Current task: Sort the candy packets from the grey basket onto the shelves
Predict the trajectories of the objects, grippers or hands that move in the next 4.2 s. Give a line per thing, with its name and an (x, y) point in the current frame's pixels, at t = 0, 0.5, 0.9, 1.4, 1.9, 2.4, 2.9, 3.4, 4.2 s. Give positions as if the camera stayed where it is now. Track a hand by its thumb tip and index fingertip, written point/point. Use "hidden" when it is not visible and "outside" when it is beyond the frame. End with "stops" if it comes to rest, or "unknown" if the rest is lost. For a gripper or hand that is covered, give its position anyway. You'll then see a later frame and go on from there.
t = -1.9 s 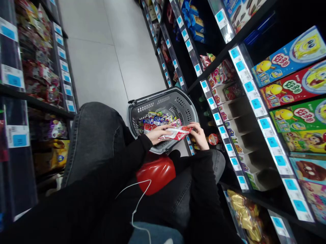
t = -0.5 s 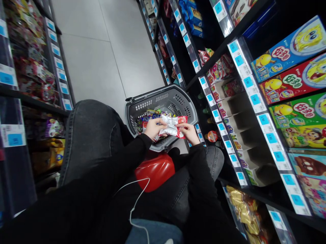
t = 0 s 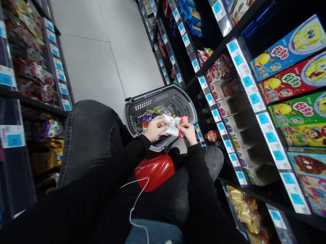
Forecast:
left hand: (167, 127)/(169, 125) (170, 129)/(168, 122) (170, 130)/(165, 126) (170, 129)/(170, 123) (169, 129)/(168, 127) (170, 128)/(164, 128) (170, 130)/(170, 125) (171, 127)/(171, 122) (162, 113)/(166, 116)
right hand: (177, 126)/(178, 127) (181, 125)/(180, 123) (181, 126)/(180, 125) (179, 128)/(178, 125) (180, 130)/(177, 127) (175, 129)/(181, 132) (177, 126)/(184, 117) (183, 122)/(182, 122) (179, 120)/(178, 119)

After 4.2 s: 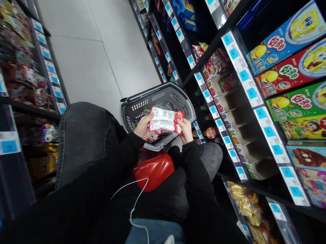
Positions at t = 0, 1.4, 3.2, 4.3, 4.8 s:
red and white candy packet: (166, 121) (169, 124) (154, 131) (143, 123) (143, 123)
left hand: (157, 113)/(162, 116) (167, 128)/(165, 121) (143, 110)/(147, 111) (161, 120)/(161, 122) (163, 121)/(162, 123)
right hand: (176, 119)/(175, 118) (174, 124)/(176, 120) (162, 132)/(159, 130) unknown

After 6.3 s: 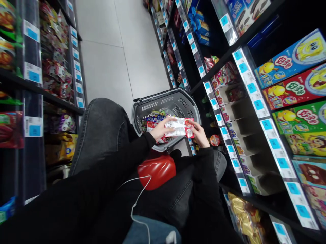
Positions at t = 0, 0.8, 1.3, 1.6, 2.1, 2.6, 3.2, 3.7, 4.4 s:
left hand: (176, 130)/(177, 121) (172, 129)/(173, 126) (170, 125)/(169, 125) (169, 123)/(166, 122) (171, 124)/(170, 120) (171, 119)/(172, 122) (172, 122)/(174, 121) unknown
right hand: (190, 128)/(188, 122) (182, 130)/(180, 127) (182, 129)/(177, 128) (179, 128)/(176, 127) (182, 128)/(182, 128) (186, 126)/(190, 117) (189, 124)/(187, 124) (190, 123)/(188, 123) (190, 123)/(188, 118)

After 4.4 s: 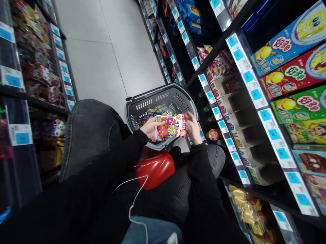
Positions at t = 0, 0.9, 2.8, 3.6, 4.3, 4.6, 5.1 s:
red and white candy packet: (170, 126) (157, 130) (149, 123) hidden hidden hidden hidden
red and white candy packet: hidden hidden hidden (170, 123) (151, 127) (165, 144) (165, 135)
left hand: (166, 123)/(168, 115) (157, 118)/(159, 118) (164, 119)/(165, 121) (165, 127)/(165, 122) (148, 137)/(143, 129) (149, 146)/(154, 144) (145, 132)/(146, 122)
right hand: (185, 120)/(183, 114) (166, 132)/(164, 130) unknown

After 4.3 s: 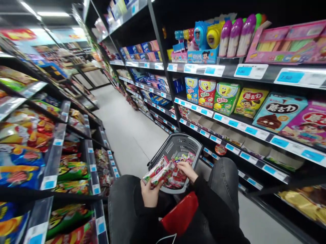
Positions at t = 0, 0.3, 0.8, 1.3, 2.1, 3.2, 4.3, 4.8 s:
red and white candy packet: (159, 172) (173, 179) (170, 172) (171, 173) (171, 178) (169, 178) (173, 176) (171, 176)
left hand: (159, 180)/(156, 176) (163, 186)/(165, 183) (157, 177)/(158, 171) (160, 178)/(162, 173) (168, 182)/(165, 178) (163, 178)/(162, 176) (165, 180)/(169, 178) (165, 180)/(167, 177)
right hand: (175, 166)/(176, 170) (179, 174)/(176, 171) (181, 169)/(181, 165) (176, 170)/(177, 169) (177, 177)/(173, 176) (172, 176)/(173, 172) (178, 170)/(177, 166) (179, 171)/(176, 166)

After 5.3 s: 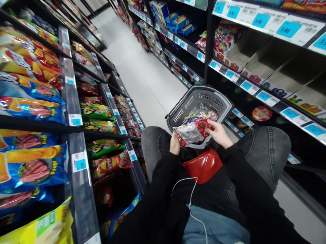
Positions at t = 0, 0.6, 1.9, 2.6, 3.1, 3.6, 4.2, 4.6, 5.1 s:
red and white candy packet: (193, 132) (198, 136) (189, 136) stops
left hand: (177, 131)/(184, 133) (192, 139)/(198, 143) (182, 133)/(184, 134) (180, 131)/(183, 134) stops
right hand: (203, 129)/(201, 126) (199, 133)/(205, 139) (199, 134)/(201, 132) (198, 131)/(198, 133) stops

